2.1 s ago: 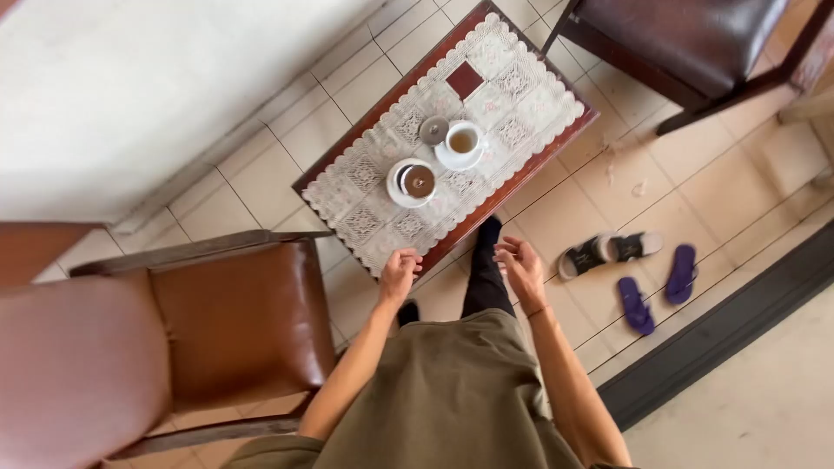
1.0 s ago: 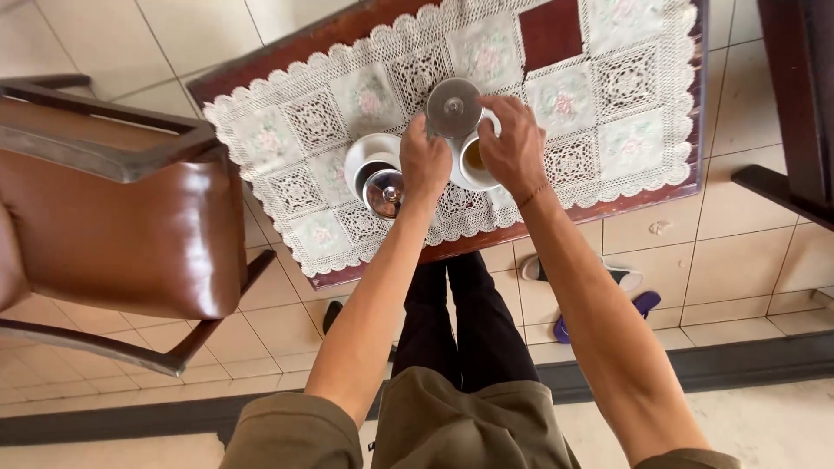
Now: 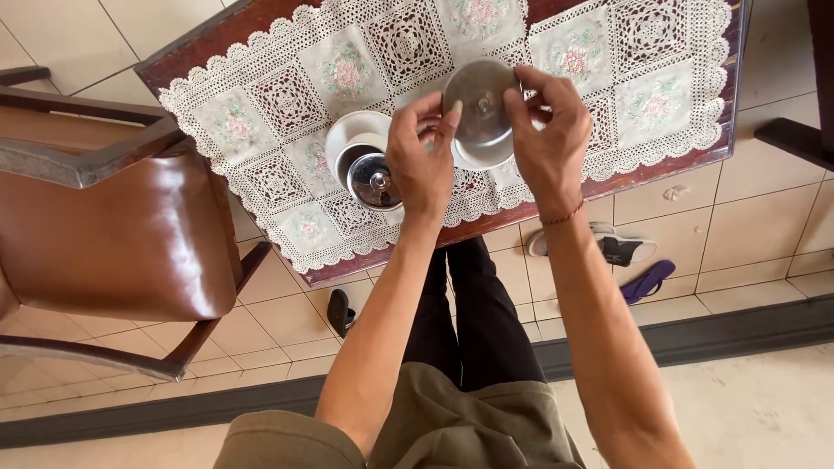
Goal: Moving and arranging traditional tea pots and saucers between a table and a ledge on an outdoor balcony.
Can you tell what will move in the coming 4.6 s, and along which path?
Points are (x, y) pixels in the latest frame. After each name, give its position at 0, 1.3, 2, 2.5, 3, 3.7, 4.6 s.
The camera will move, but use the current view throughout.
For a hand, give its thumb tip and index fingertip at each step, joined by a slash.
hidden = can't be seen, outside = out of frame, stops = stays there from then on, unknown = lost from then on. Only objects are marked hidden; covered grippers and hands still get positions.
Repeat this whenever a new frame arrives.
white cup with saucer: (482, 149) (482, 149) (482, 119) (518, 148) (564, 293) outside outside
matte metal lid: (483, 103) (484, 136) (485, 135) (517, 163) (566, 300) outside outside
left hand: (457, 109)/(443, 102) (464, 136)/(429, 116) (464, 132)/(431, 116) (500, 163)/(473, 141) (544, 362)/(461, 247) outside outside
right hand: (510, 93)/(514, 71) (508, 131)/(542, 108) (512, 131)/(522, 113) (555, 160)/(567, 144) (644, 328)/(634, 263) outside outside

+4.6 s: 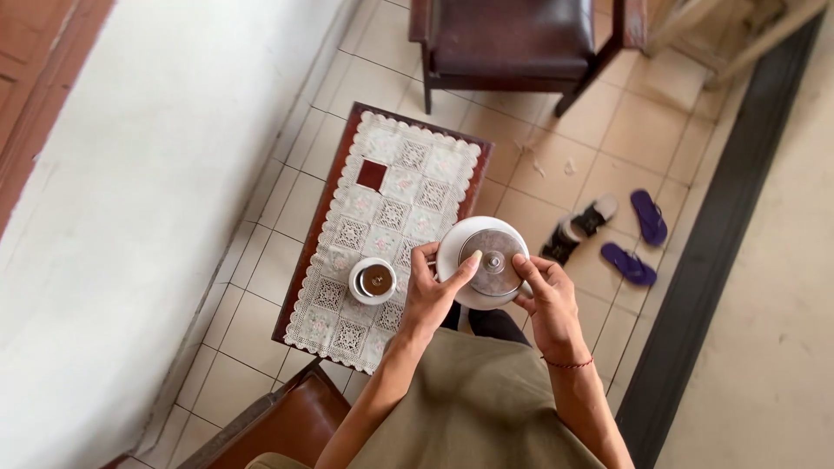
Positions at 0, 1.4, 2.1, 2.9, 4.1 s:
white cup with saucer: (482, 262) outside outside outside outside
matte metal lid: (493, 262) outside outside outside outside
left hand: (474, 260)/(441, 247) outside outside outside outside
right hand: (524, 258)/(519, 257) outside outside outside outside

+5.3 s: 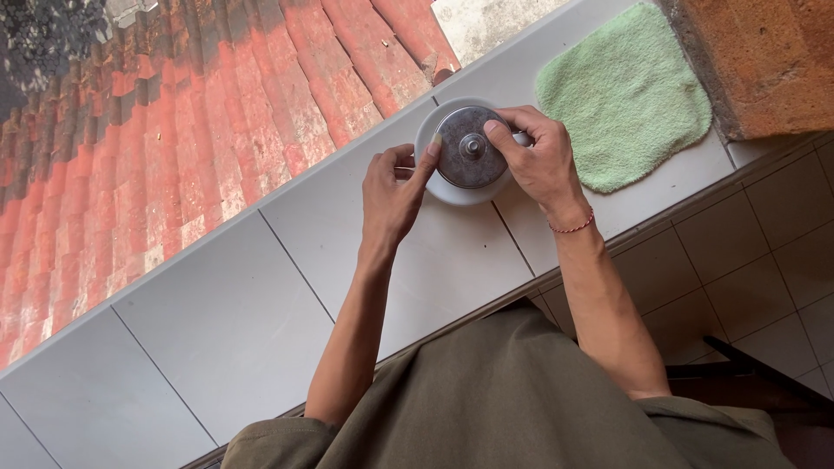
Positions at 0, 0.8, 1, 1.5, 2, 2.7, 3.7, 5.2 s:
left hand: (436, 147)/(414, 152) (452, 142)/(440, 122) (450, 148)/(440, 142) (453, 146)/(441, 146) (438, 184)/(405, 164) (477, 356)/(485, 331) outside outside
right hand: (488, 125)/(485, 118) (494, 176)/(521, 147) (499, 168)/(517, 142) (505, 167)/(517, 141) (585, 205)/(597, 186) (555, 423)/(562, 410) outside outside

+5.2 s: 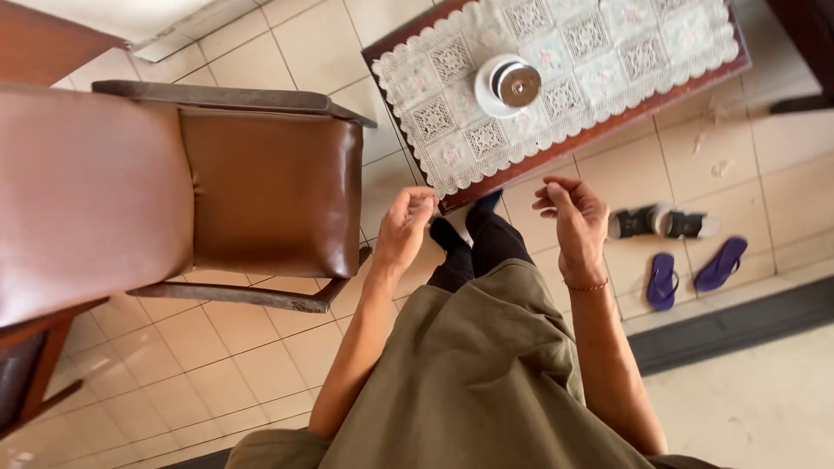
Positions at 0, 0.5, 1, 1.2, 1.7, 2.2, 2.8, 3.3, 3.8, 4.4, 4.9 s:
white cup with saucer: (504, 86) (504, 86) (504, 86) (504, 86) (504, 86) (504, 86) (504, 86) (501, 79) (500, 88) (497, 149) (457, 213)
shiny patterned metal lid: (517, 86) (517, 86) (518, 77) (517, 81) (517, 88) (512, 71) (508, 68) (504, 77) (503, 88) (503, 151) (462, 216)
left hand: (428, 200)/(433, 197) (494, 108)/(491, 110) (501, 69)/(494, 68) (503, 69)/(496, 72) (500, 70)/(499, 90) (503, 66)/(495, 63) (506, 62)/(493, 54) (503, 62)/(470, 68) (502, 72)/(471, 80) (495, 145)/(456, 150) (448, 232)/(414, 236)
right hand: (553, 187)/(545, 182) (575, 113)/(571, 111) (537, 75)/(547, 69) (535, 77)/(538, 73) (546, 77)/(537, 83) (521, 76)/(534, 63) (518, 72)/(531, 61) (516, 71)/(537, 61) (517, 81)/(536, 70) (526, 149)/(538, 124) (488, 222)/(491, 178)

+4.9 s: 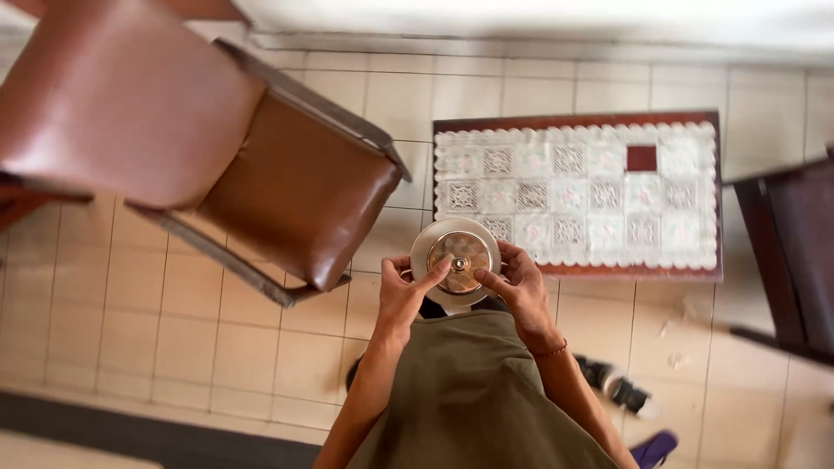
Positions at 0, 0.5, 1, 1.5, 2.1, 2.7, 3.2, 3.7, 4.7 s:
white cup with saucer: (455, 261) (389, 310) outside outside outside outside outside outside outside
shiny patterned metal lid: (460, 262) (387, 315) outside outside outside outside outside outside outside
left hand: (445, 266)/(413, 261) (374, 334)/(361, 344) outside outside outside outside outside outside outside
right hand: (480, 271)/(496, 244) (408, 305)/(401, 267) (358, 460)/(339, 427) outside outside outside outside outside outside

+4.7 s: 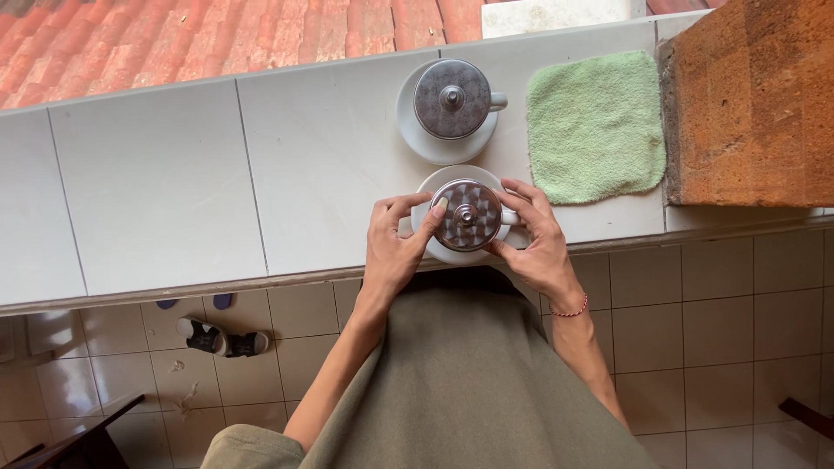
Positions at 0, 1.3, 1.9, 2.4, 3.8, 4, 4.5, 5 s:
left hand: (440, 210)/(430, 196) (431, 214)/(413, 188) (486, 252)/(481, 203) (611, 328)/(627, 302) outside outside outside outside
right hand: (478, 245)/(488, 191) (502, 229)/(526, 189) (554, 331)/(567, 319) (617, 384)/(622, 370) outside outside outside outside

